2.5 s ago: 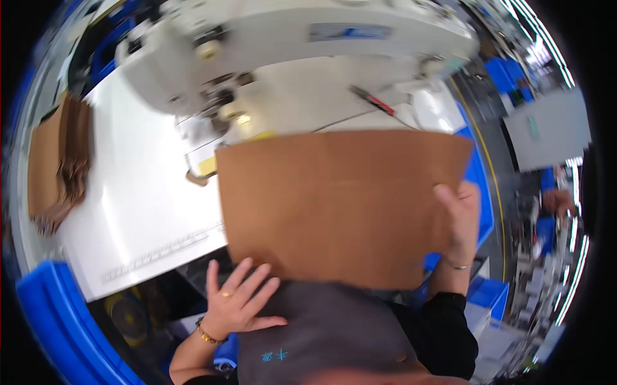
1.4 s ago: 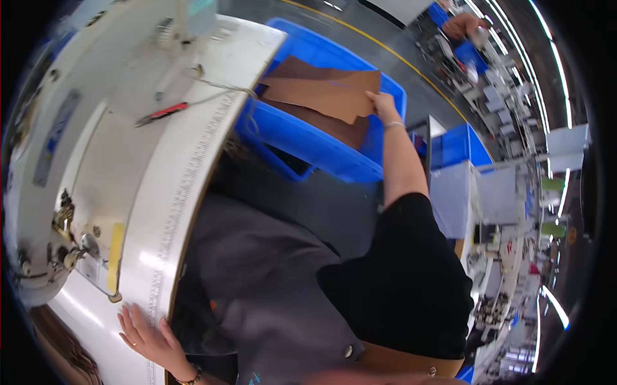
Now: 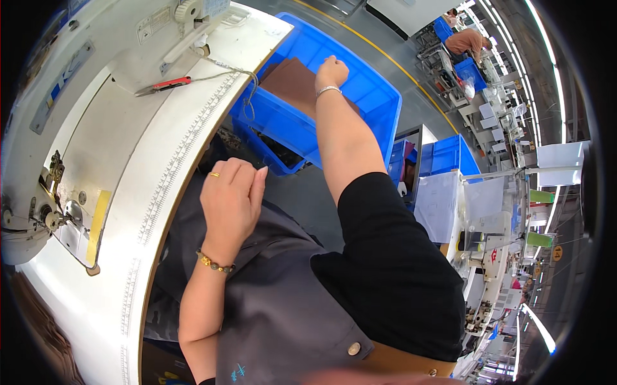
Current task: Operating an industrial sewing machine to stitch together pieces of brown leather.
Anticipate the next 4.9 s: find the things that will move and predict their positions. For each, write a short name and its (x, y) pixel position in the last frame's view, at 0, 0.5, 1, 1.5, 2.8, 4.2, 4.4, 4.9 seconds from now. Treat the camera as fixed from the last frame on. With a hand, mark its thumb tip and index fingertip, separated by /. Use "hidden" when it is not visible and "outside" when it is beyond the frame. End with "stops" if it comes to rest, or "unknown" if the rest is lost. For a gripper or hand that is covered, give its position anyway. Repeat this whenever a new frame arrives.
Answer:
left hand: (260, 172)/(255, 173) (293, 206)/(291, 206) (382, 290)/(378, 253) (377, 358)/(381, 346) (340, 175)/(335, 178) (183, 284)/(173, 291) (69, 322)/(65, 323) unknown
right hand: (333, 56)/(324, 64) (334, 48)/(327, 56) (349, 43)/(344, 50) (333, 21)/(330, 28) (144, 283)/(149, 260) (136, 246)/(139, 231) (121, 255)/(124, 237) (123, 252)/(128, 238)

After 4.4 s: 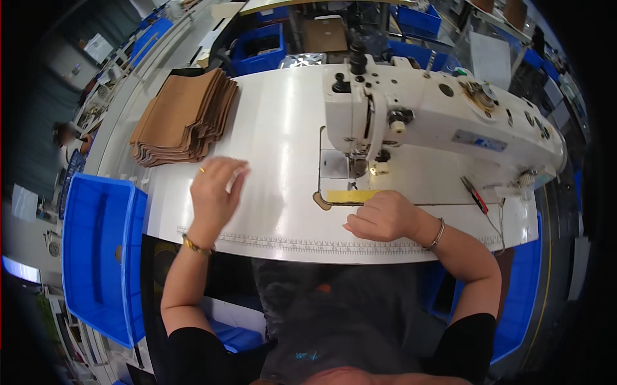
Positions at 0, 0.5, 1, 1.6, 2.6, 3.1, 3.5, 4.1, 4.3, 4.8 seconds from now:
brown leather panel: (174, 111) (170, 108) (115, 76) (275, 184) (347, 173) (348, 166) (350, 165) (347, 163) stops
left hand: (243, 171)/(241, 167) (192, 108)/(187, 113) (130, 95)/(131, 95) (324, 246)/(325, 212) (342, 228)/(346, 193) (348, 221)/(351, 190) (344, 181)/(348, 174) (347, 202)/(350, 176) (351, 212)/(348, 173) (359, 212)/(351, 172)
right hand: (349, 224)/(369, 224) (350, 224)/(367, 226) (348, 221)/(368, 223) (347, 210)/(337, 197) (394, 173)/(394, 168) (363, 174)/(365, 171) (361, 186)/(361, 180) (365, 221)/(362, 180) (365, 218)/(361, 176) unknown

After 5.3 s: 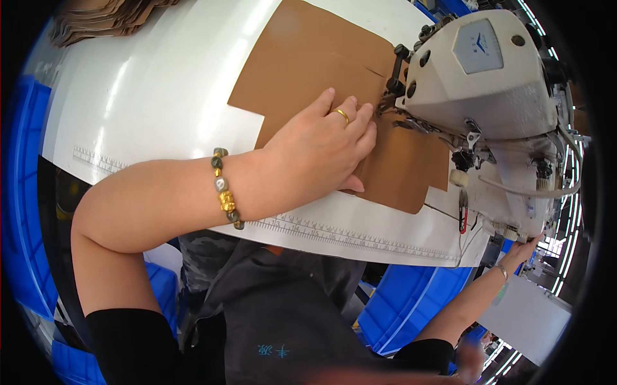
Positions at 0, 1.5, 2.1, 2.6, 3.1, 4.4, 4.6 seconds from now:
brown leather panel: (372, 114) (350, 110) (332, 111) (332, 110) (330, 107) (327, 101) (329, 100)
left hand: (350, 179)/(366, 121) (348, 181)/(365, 118) (338, 181)/(359, 114) (340, 177)/(360, 114) (339, 171)/(355, 112) stops
right hand: (541, 234)/(536, 225) (507, 225)/(509, 219) (382, 138)/(382, 139) (364, 158)/(356, 137) (364, 156)/(357, 134) (366, 149)/(359, 136) (368, 150)/(361, 137)

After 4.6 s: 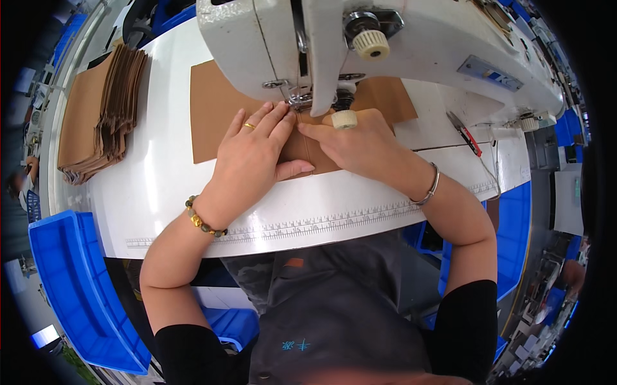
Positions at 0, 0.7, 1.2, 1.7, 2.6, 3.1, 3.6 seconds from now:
brown leather panel: (297, 112) (293, 148) (299, 185) (385, 225) (535, 228) (500, 224) (500, 224)
left hand: (309, 168)/(288, 114) (301, 212)/(281, 155) (286, 259)/(290, 217) (322, 320)/(327, 262) (276, 221)/(258, 177) (276, 223)/(257, 177) (183, 159)/(173, 139)
right hand: (323, 139)/(310, 132) (343, 111)/(334, 121) (402, 204)/(406, 205) (478, 252)/(475, 240) (541, 242)/(536, 243) (494, 254)/(494, 260) (378, 163)/(393, 164)

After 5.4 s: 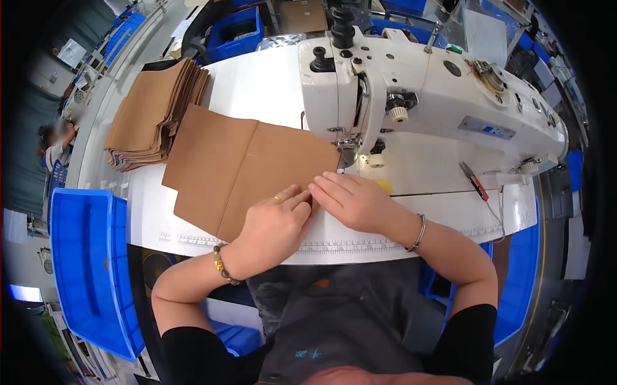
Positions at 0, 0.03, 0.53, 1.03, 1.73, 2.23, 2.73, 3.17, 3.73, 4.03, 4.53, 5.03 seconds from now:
brown leather panel: (243, 175) (244, 176) (325, 173) (339, 156) stops
left hand: (306, 218)/(302, 212) (309, 222)/(305, 212) (314, 244)/(316, 202) (329, 218)/(341, 183) (327, 213)/(341, 188) (326, 176)/(330, 164) (326, 174)/(330, 164) (329, 172)/(330, 162) (321, 160)/(316, 159) (336, 171)/(328, 166) (317, 156)/(308, 152) (323, 157)/(316, 152)
right hand: (327, 201)/(322, 191) (329, 201)/(323, 191) (422, 168)/(410, 156) (404, 163)/(393, 149) (353, 161)/(360, 161) (348, 181)/(346, 173) (353, 157)/(358, 156) (350, 178)/(345, 168) (357, 184)/(353, 166) (358, 185)/(354, 165) (358, 186)/(354, 166) (354, 187)/(351, 158)

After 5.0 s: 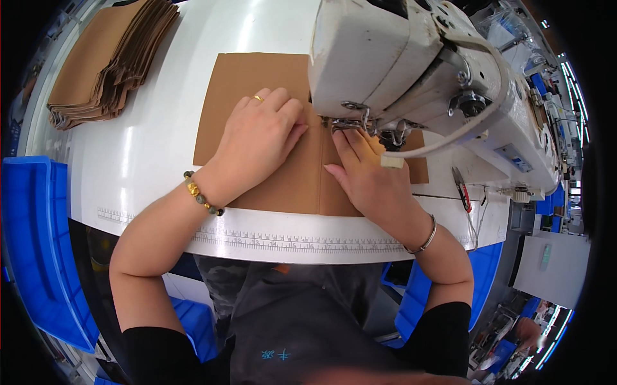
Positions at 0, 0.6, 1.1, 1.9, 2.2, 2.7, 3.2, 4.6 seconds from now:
brown leather panel: (320, 135) (323, 129) (323, 128) stops
left hand: (300, 128)/(293, 120) (316, 195)/(316, 131) (318, 190)/(318, 133) (321, 188)/(322, 133) (321, 189)/(322, 132) (321, 190)/(323, 132) stops
right hand: (332, 169)/(335, 135) (340, 164)/(343, 133) (357, 166)/(365, 137) (559, 174)/(554, 170) (563, 182)/(558, 177) (562, 186)/(557, 179) stops

